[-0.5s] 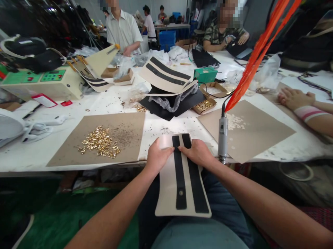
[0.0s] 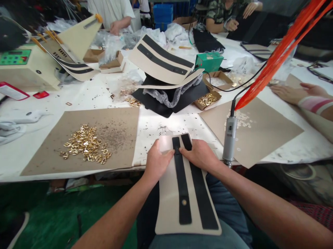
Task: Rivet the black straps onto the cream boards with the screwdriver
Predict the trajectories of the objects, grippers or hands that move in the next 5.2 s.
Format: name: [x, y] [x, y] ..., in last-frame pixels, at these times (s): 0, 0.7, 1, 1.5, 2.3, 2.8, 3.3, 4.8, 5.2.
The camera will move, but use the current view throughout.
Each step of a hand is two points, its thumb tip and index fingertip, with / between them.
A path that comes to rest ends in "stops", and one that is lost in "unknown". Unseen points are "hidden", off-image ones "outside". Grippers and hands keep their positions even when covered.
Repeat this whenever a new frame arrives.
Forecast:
cream board with black straps: [186, 187] [185, 185] [182, 181] [185, 171] [185, 169] [184, 173] [183, 181] stops
left hand: [173, 150]/[168, 143] [175, 150]/[174, 138] [179, 150]/[178, 145] [179, 150]/[176, 145] [180, 149]/[175, 144] [180, 150]/[177, 145] [178, 152]/[178, 147] stops
right hand: [181, 148]/[185, 151] [179, 146]/[185, 148] [179, 147]/[183, 141] [243, 132]/[238, 128] [237, 128]/[233, 128] [235, 130]/[231, 129] [232, 130]/[231, 131] [234, 146]/[243, 137] [225, 141]/[224, 144]

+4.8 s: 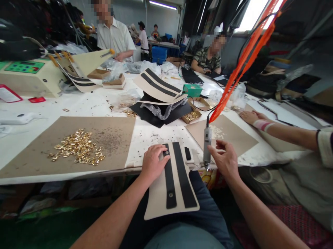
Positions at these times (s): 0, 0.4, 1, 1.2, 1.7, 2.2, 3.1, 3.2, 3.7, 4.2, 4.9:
cream board with black straps: [172, 178] [173, 178] [172, 182] [172, 185] [173, 188] [174, 189] [172, 185] [171, 182] [169, 176] [168, 177] [171, 179]
grey electric screwdriver: [207, 145] [207, 147] [186, 124] [178, 124] [173, 125] [171, 125] [169, 126] [172, 124] [221, 141] [216, 145] [216, 145]
right hand: [209, 147]/[216, 142] [204, 145]/[203, 148] [183, 119]/[182, 124] [167, 127]/[171, 136] [162, 132]/[168, 140] unknown

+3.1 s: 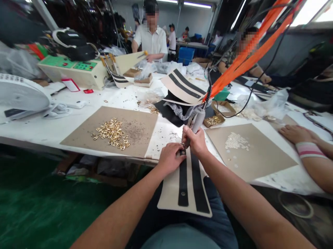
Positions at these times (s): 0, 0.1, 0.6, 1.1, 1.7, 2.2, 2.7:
cream board with black straps: [185, 182] [186, 182] [193, 179] [194, 181] [190, 183] hidden outside
grey electric screwdriver: [194, 124] [198, 123] [245, 148] [237, 153] stops
left hand: [185, 156]/[185, 150] [185, 156]/[185, 150] [185, 153]/[185, 148] [186, 153]/[185, 148] [184, 156]/[185, 151] [172, 138]/[173, 141] [176, 143]/[174, 148]
right hand: [183, 127]/[186, 136] [191, 121]/[190, 129] [234, 143]/[235, 146] [242, 153]/[242, 148] [197, 174]/[199, 163] [252, 181]/[245, 172] outside

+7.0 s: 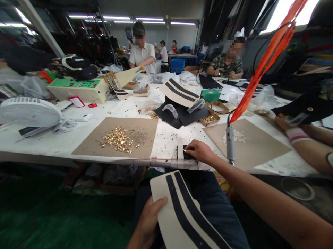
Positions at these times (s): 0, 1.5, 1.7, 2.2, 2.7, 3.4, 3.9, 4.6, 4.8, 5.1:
cream board with black straps: [183, 211] [193, 181] [193, 178] [193, 175] [194, 174] [191, 172] [190, 160] [191, 165] stops
left hand: [167, 198]/[169, 194] [184, 152]/[182, 149] [184, 149]/[182, 147] [183, 147]/[182, 147] [183, 147]/[182, 146] [182, 147]/[181, 146] [182, 153]/[184, 148] [188, 149]/[184, 145] stops
right hand: [187, 151]/[186, 151] [190, 152]/[194, 156] [190, 149]/[192, 153] [190, 147]/[192, 151] [190, 146]/[192, 149] [188, 146]/[190, 149] unknown

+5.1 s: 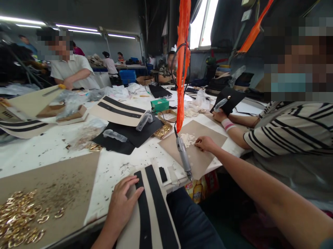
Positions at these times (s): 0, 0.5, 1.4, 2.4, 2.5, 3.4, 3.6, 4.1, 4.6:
cream board with black straps: [148, 209] [150, 222] [151, 226] [154, 226] [152, 225] [150, 221] [153, 225] [152, 232] [153, 235]
grey electric screwdriver: [184, 156] [184, 156] [184, 156] [184, 156] [184, 156] [174, 154] [148, 156] [139, 157] [136, 162]
left hand: [141, 187]/[138, 181] [141, 192]/[139, 186] stops
right hand: [196, 145]/[196, 145] [200, 146]/[201, 146] [141, 194]/[142, 197] [141, 187]/[143, 187] [139, 186]/[141, 188] [168, 160]/[170, 158] [132, 162]/[139, 163] [121, 168]/[130, 172] [118, 179]/[127, 180]

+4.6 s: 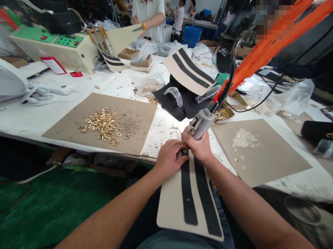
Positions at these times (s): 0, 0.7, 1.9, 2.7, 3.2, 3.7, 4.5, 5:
cream board with black straps: [190, 194] [190, 192] [187, 177] [188, 139] [135, 216] [144, 213] [182, 237] [182, 234]
grey electric screwdriver: [199, 128] [196, 124] hidden [242, 155] stops
small gold metal fitting: [127, 136] [127, 136] [127, 136] [127, 136] [127, 136] [134, 139] [183, 148] [184, 149]
left hand: [188, 156]/[188, 149] [188, 159]/[187, 150] [190, 155]/[188, 148] [139, 194]/[140, 169] [114, 198]/[121, 190] [117, 199]/[124, 192] [160, 210]/[164, 201] [158, 210]/[157, 199]

